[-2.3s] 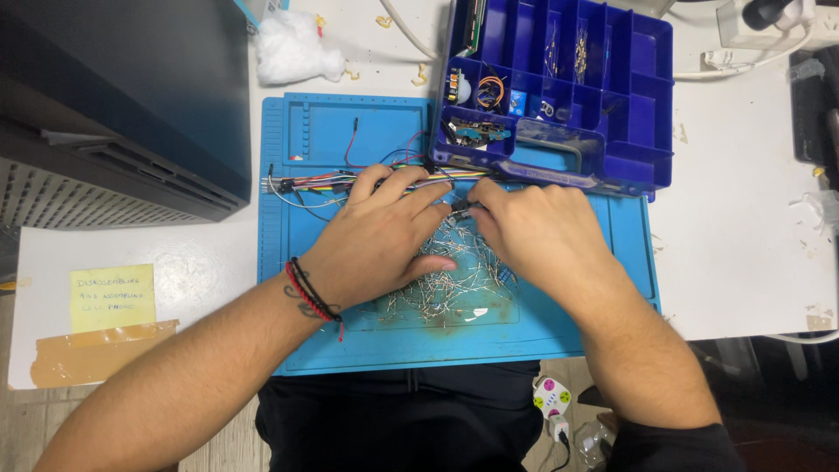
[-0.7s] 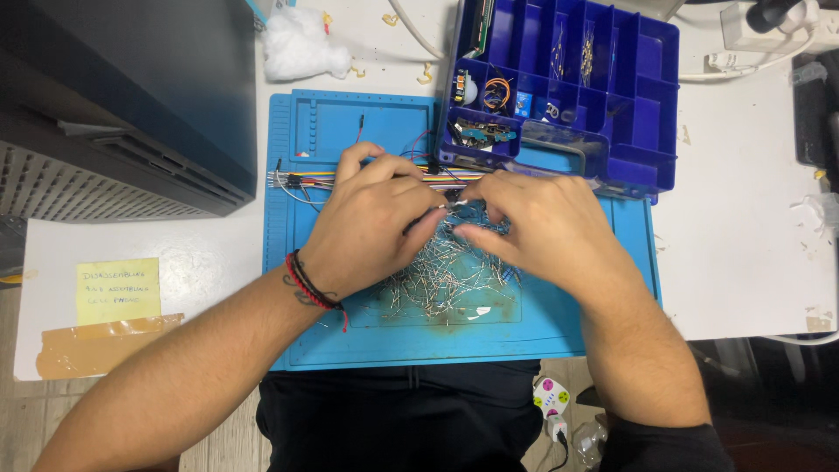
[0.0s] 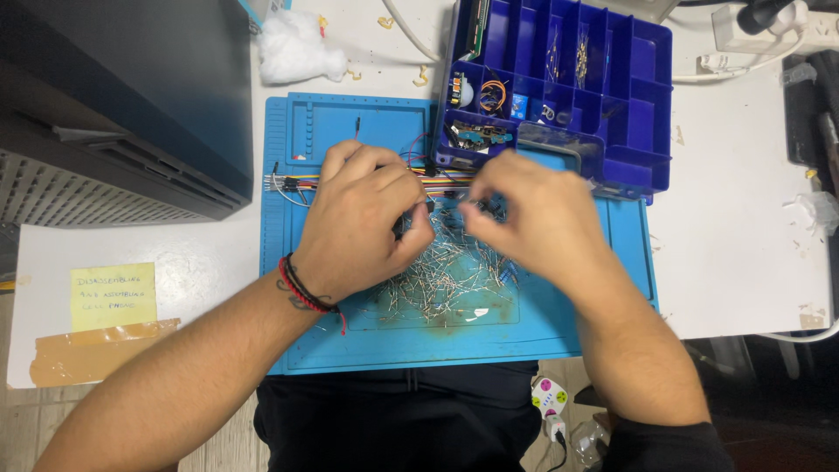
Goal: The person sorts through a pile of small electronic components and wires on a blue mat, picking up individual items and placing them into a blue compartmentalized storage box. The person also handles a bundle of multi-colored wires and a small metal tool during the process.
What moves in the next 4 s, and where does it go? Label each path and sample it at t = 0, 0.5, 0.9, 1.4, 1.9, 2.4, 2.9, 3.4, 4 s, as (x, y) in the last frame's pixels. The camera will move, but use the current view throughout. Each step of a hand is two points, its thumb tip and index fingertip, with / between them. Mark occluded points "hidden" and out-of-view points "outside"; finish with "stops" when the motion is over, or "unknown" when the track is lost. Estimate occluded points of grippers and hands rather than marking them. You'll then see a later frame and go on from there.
small black component: (464, 198) (567, 98) hidden hidden hidden hidden hidden hidden hidden
small black and silver push buttons: hidden (486, 212) (486, 212) (488, 213) (489, 215) (497, 227) (506, 239) (485, 236) (442, 200)
left hand: (420, 205)/(411, 212) (425, 213)/(425, 219) (432, 211)/(429, 217) (449, 225)/(434, 201) (450, 224)/(446, 205) (453, 224)/(452, 206) (454, 226)/(454, 212) (455, 226)/(454, 212) (442, 212)/(450, 189)
right hand: (466, 209)/(475, 204) (547, 109)/(577, 97) (506, 211)/(498, 201) (496, 220)/(488, 211) (494, 223)/(481, 190) (501, 226)/(513, 220) (510, 251)/(502, 240) (492, 245)/(493, 239) (455, 204)/(461, 210)

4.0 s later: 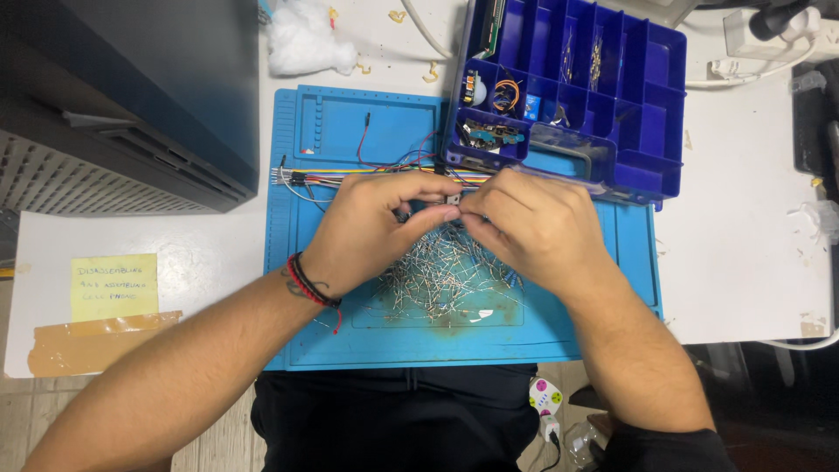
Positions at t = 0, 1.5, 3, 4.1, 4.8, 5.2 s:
small black and silver push buttons: (454, 201) (468, 212) (615, 109) (592, 114) stops
pile of loose resistors: (444, 267) (444, 267) (444, 267) (445, 260) (435, 254) (435, 254)
left hand: (452, 213)/(461, 189) (453, 220)/(451, 187) (441, 188)/(441, 170) (460, 231)/(466, 215) (370, 154)/(365, 133) (386, 146)/(370, 134)
right hand: (465, 204)/(470, 211) (456, 222)/(459, 197) (610, 121)/(619, 104) (690, 77)/(694, 61) (586, 275)/(611, 232) (583, 269)/(620, 232)

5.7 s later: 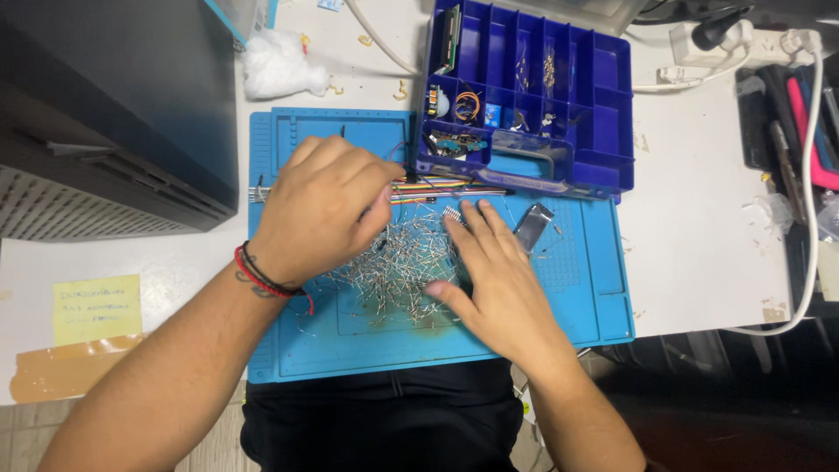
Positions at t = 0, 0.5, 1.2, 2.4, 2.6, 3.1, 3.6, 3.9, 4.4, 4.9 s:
resistor with thin wire leads: hidden hidden (497, 220) (419, 202) (430, 192) (588, 72) (577, 56) hidden hidden hidden
left hand: (388, 187)/(398, 174) (419, 240)/(415, 228) (426, 272)/(422, 247) (409, 200)/(413, 193) (407, 185)/(409, 170) (401, 190)/(405, 189) (422, 221)/(419, 210) stops
right hand: (424, 288)/(448, 220) (506, 236)/(519, 213) (507, 223)/(513, 220) (419, 205)/(423, 207) (436, 187)/(439, 189) (595, 82)/(598, 80) (592, 95)/(593, 74) (612, 100)/(618, 53) (689, 91)/(699, 61) (612, 97)/(594, 79)

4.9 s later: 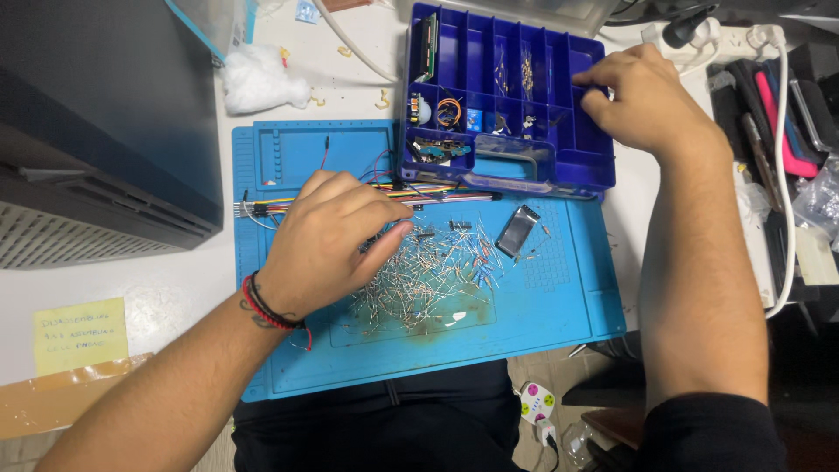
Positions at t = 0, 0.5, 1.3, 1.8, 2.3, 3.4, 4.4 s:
black IC chip: (425, 235) (425, 235) (425, 235) (425, 235) (425, 235) (456, 224) (430, 225)
black IC chip: (460, 224) (460, 224) (460, 224) (460, 224) hidden (460, 224) (437, 225)
left hand: (407, 226)/(406, 220) (408, 224)/(406, 220) (405, 222)/(404, 220) (410, 256)/(403, 229) (402, 256)/(393, 243) (410, 254)/(399, 244) (410, 232)/(405, 238)
right hand: (591, 98)/(573, 82) (631, 100)/(643, 99) (602, 76)/(604, 87) (495, 166)/(487, 165) (432, 243)/(429, 231) (470, 225)/(463, 220) (443, 236)/(436, 227)

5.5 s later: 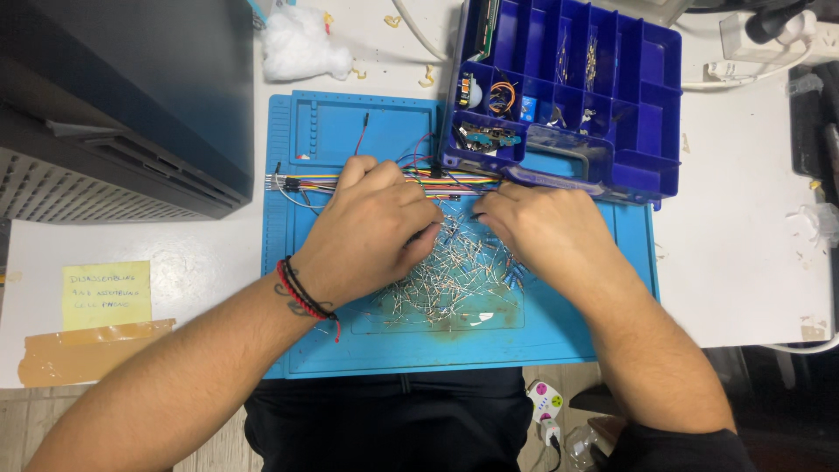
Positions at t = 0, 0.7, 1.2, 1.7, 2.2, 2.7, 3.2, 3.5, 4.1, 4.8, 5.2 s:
black IC chip: (480, 215) (589, 145) (633, 119) hidden hidden hidden hidden hidden hidden hidden hidden
black IC chip: (484, 215) (591, 146) (635, 121) hidden hidden hidden hidden hidden hidden hidden hidden
blue resistor with thin wire leads: hidden hidden hidden hidden hidden (446, 202) (455, 198) (452, 206) (451, 204) (456, 208) (458, 217)
left hand: (438, 223)/(425, 232) (436, 223)/(425, 231) (439, 225)/(428, 229) (438, 225)/(427, 229) (443, 228)/(435, 228) (442, 208)/(427, 209) (443, 212)/(447, 196) (444, 212)/(444, 205) (446, 215)/(448, 203) (452, 221)/(444, 213) (451, 220)/(448, 212)
right hand: (487, 215)/(484, 214) (594, 150)/(604, 136) (641, 126)/(642, 129) (637, 122)/(641, 120) (636, 151)/(634, 152) (452, 206)/(453, 195) (456, 211)/(467, 185) (447, 217)/(460, 202) (462, 203)/(466, 199) (471, 205)/(475, 198) (472, 213)/(470, 212)

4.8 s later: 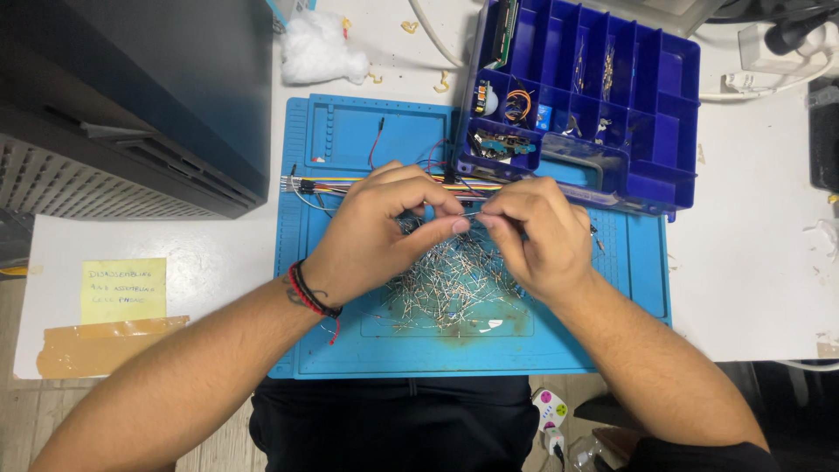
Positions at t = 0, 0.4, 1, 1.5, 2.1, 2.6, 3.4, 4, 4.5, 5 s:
blue resistor with thin wire leads: (473, 215) (475, 225) (480, 228) (481, 233) (480, 236) (477, 235) (648, 77) hidden hidden hidden
left hand: (469, 229)/(461, 220) (468, 227)/(466, 219) (467, 233)/(470, 229) (464, 237)/(473, 234) (467, 240)/(476, 240) (466, 241)/(476, 238) (414, 275)/(443, 262) (343, 261)/(402, 229) (385, 253)/(410, 228) (441, 255)/(466, 203)
right hand: (487, 213)/(492, 206) (488, 221)/(486, 220) (486, 224)/(500, 227) (484, 234)/(495, 229) (487, 228)/(489, 234) (486, 227)/(488, 230) (659, 93)/(659, 92) (441, 262)/(437, 236) (437, 267)/(437, 242) (464, 222)/(460, 219)

